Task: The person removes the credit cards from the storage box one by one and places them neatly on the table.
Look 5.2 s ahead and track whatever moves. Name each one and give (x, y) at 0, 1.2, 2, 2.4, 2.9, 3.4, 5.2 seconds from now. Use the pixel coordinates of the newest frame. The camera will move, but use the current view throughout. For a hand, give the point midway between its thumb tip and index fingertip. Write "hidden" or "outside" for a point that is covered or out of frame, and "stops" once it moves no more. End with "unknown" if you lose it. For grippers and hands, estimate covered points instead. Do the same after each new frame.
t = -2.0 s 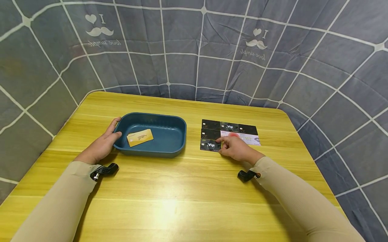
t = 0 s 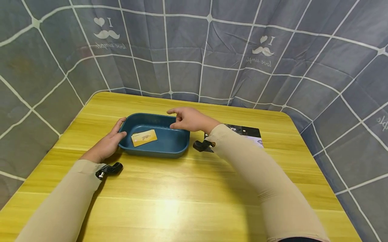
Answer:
right hand: (166, 120) (146, 130) (147, 140) stops

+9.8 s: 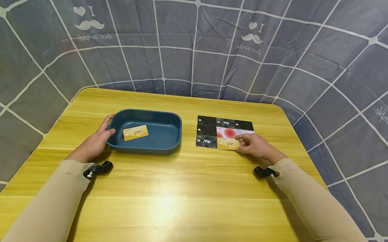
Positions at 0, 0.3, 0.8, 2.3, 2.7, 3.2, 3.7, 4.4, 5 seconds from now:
right hand: (234, 145) (234, 145) (234, 145) (233, 146) (233, 146) (233, 146) (233, 146) (228, 134) (186, 117)

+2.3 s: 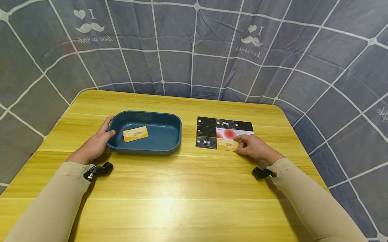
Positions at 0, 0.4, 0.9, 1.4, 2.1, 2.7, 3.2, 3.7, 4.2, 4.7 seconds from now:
right hand: (233, 147) (232, 147) (232, 147) (232, 148) (228, 135) (185, 118) (151, 119) (136, 127) (138, 133) (140, 133)

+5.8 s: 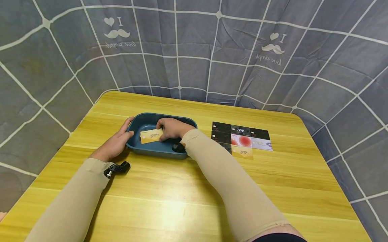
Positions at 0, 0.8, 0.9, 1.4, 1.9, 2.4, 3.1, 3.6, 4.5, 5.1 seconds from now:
gold credit card: (152, 136) (154, 135) (154, 135) (154, 135) (152, 134) (146, 135) (157, 133) (184, 128) (245, 132) (272, 148)
right hand: (155, 135) (157, 134) (158, 134) (158, 133) (156, 132) (151, 133) (162, 128) (188, 124) (252, 130) (278, 146)

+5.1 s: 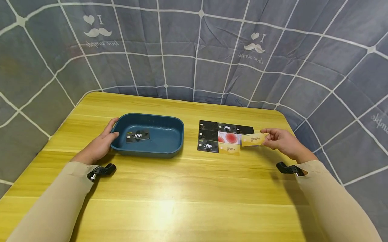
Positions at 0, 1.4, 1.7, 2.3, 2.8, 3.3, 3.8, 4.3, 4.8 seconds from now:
gold credit card: (255, 139) (250, 151) stops
right hand: (260, 137) (255, 151) stops

